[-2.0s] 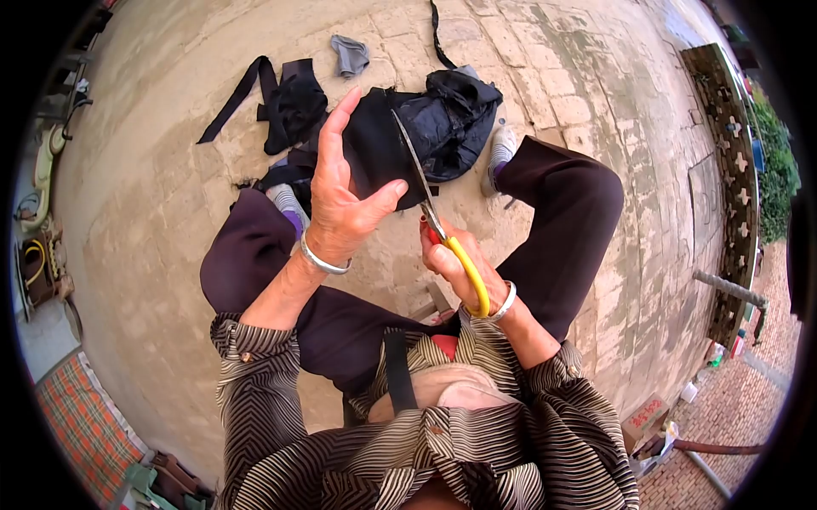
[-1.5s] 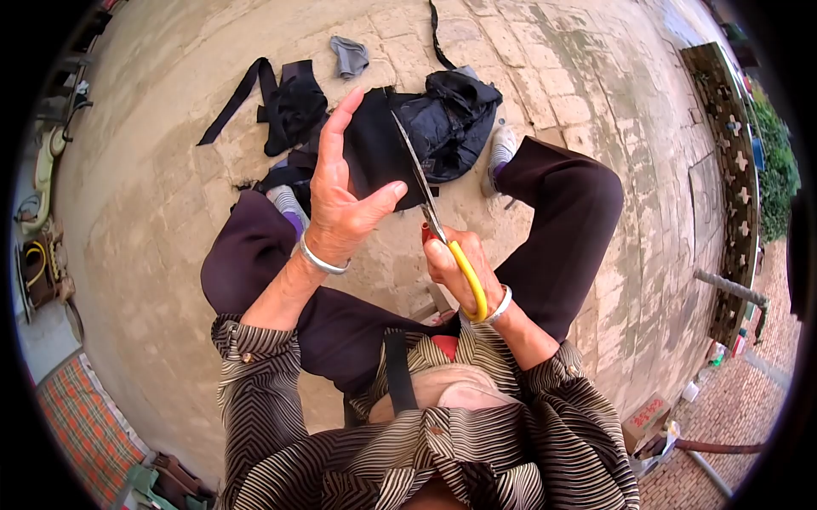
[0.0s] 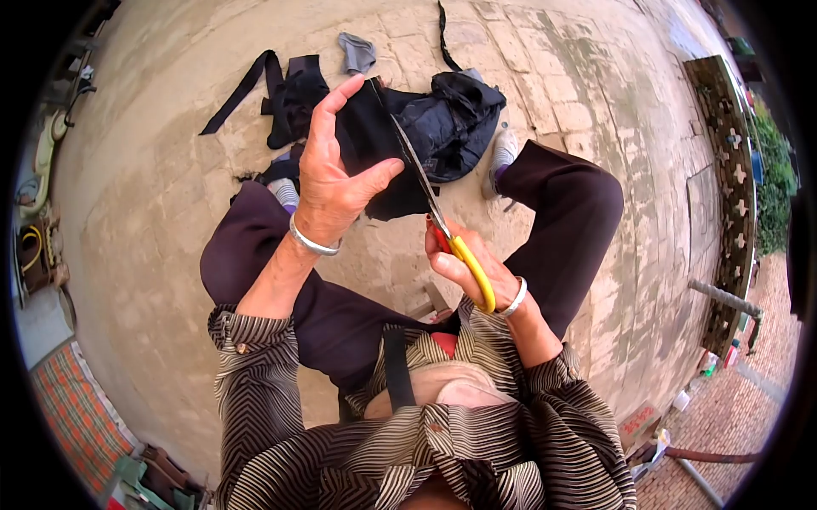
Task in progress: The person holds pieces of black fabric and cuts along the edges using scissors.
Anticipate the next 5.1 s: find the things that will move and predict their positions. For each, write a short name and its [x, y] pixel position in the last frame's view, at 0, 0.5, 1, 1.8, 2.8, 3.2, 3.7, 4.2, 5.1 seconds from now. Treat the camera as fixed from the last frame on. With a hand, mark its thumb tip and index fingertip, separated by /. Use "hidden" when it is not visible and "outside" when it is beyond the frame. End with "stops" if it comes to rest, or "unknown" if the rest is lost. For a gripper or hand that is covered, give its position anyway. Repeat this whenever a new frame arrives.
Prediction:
black fabric panel: [375, 143] [375, 143] [378, 143] [382, 149] [386, 152] [388, 153] [393, 155] [395, 155] [370, 137]
left hand: [396, 162]/[362, 83] [403, 165]/[364, 85] [402, 161]/[365, 79] [407, 174]/[364, 80] [413, 182]/[370, 79] [412, 182]/[370, 79] [417, 190]/[379, 81] [427, 192]/[381, 83] [397, 166]/[357, 74]
right hand: [426, 267]/[438, 252] [421, 269]/[440, 246] [422, 248]/[443, 255] [421, 265]/[438, 243] [416, 258]/[432, 239] [420, 245]/[438, 248] [417, 256]/[429, 227] [420, 243]/[438, 245] [423, 269]/[430, 253]

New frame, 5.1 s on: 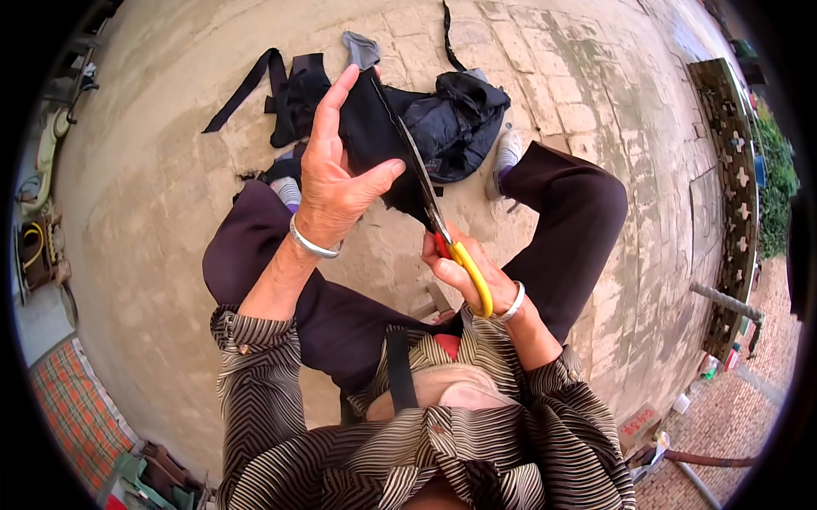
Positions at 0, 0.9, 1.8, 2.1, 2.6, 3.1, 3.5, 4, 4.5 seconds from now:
black fabric panel: [375, 138] [384, 141] [393, 146] [380, 131] stops
left hand: [402, 168]/[362, 74] [409, 174]/[368, 75] [414, 182]/[371, 76] [394, 172]/[361, 77] [400, 166]/[360, 74] [411, 176]/[363, 76] [397, 165]/[360, 78] [405, 167]/[369, 77] [407, 169]/[368, 78]
right hand: [427, 271]/[434, 255] [425, 265]/[435, 252] [433, 243]/[444, 257] [431, 250]/[447, 258] [422, 268]/[433, 246] [425, 250]/[444, 247] [425, 246]/[447, 255] [421, 264]/[435, 244] [423, 247]/[444, 246]

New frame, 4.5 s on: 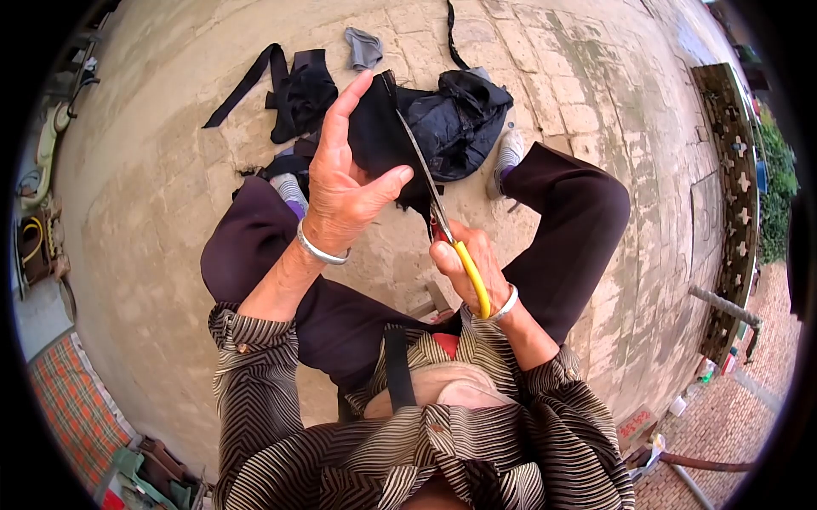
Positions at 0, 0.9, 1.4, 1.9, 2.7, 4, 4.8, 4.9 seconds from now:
left hand: [409, 170]/[371, 77] [412, 183]/[376, 82] [397, 160]/[357, 71] [399, 165]/[384, 86] [404, 173]/[378, 84] [407, 174]/[369, 80] [411, 186]/[379, 85] [416, 186]/[380, 86]

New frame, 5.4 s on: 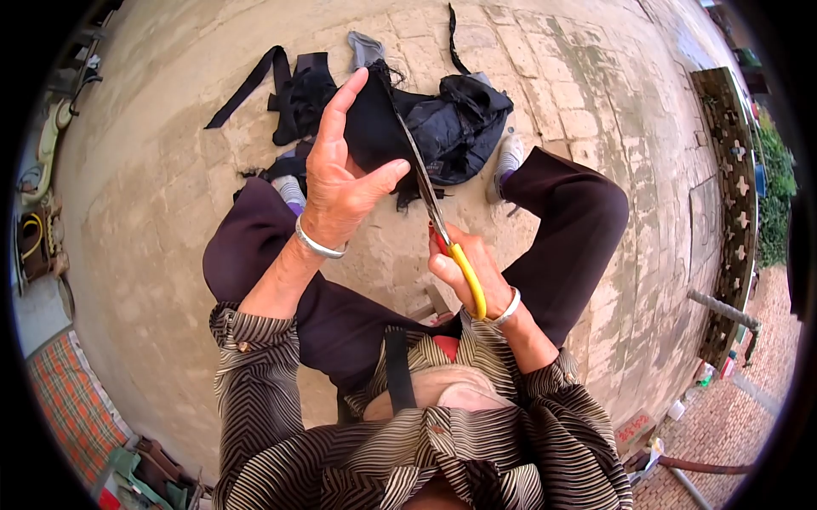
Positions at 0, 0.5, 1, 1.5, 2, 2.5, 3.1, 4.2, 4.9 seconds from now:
left hand: [410, 167]/[368, 77] [411, 180]/[376, 81] [420, 182]/[377, 83] [408, 171]/[375, 87] [409, 173]/[373, 85] [402, 163]/[369, 85] [405, 171]/[368, 83] stops

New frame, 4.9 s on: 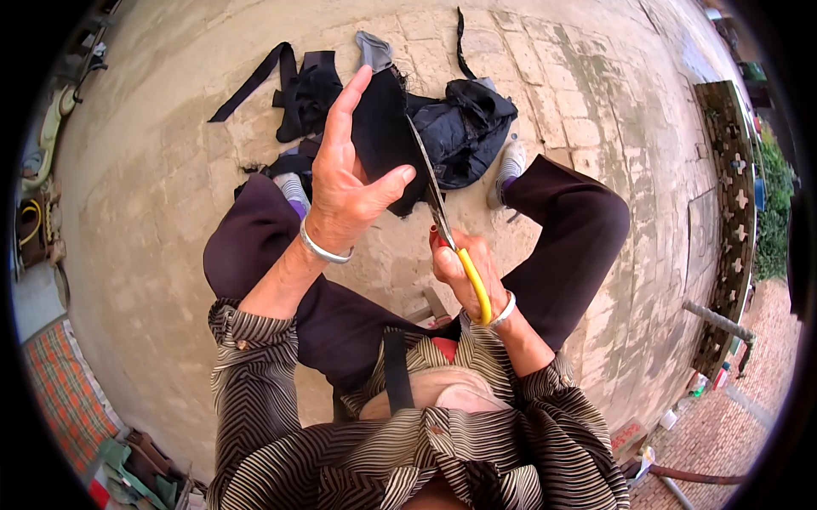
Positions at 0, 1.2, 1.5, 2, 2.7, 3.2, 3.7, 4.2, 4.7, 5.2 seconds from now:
black fabric panel: [384, 136] [394, 142] [389, 139] [394, 142] [382, 129] [387, 134] [384, 134] [392, 139] [397, 139] [402, 138]
left hand: [411, 173]/[371, 74] [421, 178]/[389, 82] [413, 170]/[391, 86] [420, 177]/[384, 82] [411, 166]/[375, 74] stops
right hand: [424, 256]/[446, 259] [432, 249]/[447, 263] [424, 271]/[438, 254] [428, 251]/[446, 250] [424, 258]/[445, 258] [422, 268]/[438, 246] [421, 273]/[438, 250] [428, 251]/[446, 257] [428, 258]/[442, 247] [429, 246]/[447, 256]

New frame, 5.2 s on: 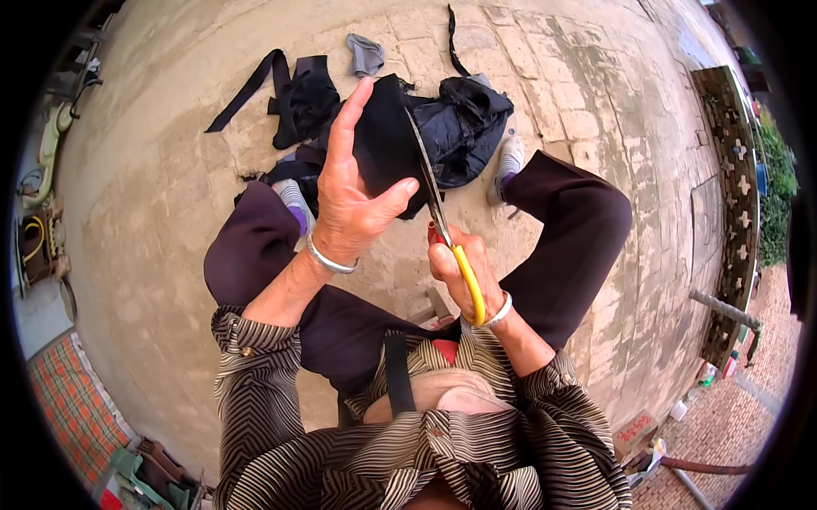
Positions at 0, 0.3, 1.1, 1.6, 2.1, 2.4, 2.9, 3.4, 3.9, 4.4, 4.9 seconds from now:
black fabric panel: [386, 143] [368, 132] [370, 136] [371, 136] [374, 137] [378, 139] [366, 131] [373, 136] [373, 134] [376, 138] [386, 143]
left hand: [412, 183]/[367, 83] [392, 171]/[365, 82] [398, 172]/[353, 84] [398, 172]/[351, 83] [401, 170]/[362, 87] [403, 172]/[361, 86] [391, 158]/[361, 83] [397, 166]/[358, 82] [401, 169]/[355, 82] [401, 172]/[356, 81] [410, 184]/[366, 88]
right hand: [421, 249]/[441, 258] [419, 255]/[441, 260] [410, 270]/[432, 247] [420, 254]/[440, 262] [414, 269]/[432, 250] [419, 255]/[439, 252] [414, 266]/[435, 257] [417, 271]/[431, 253] [418, 255]/[439, 252] [415, 266]/[429, 253] [424, 250]/[439, 254]

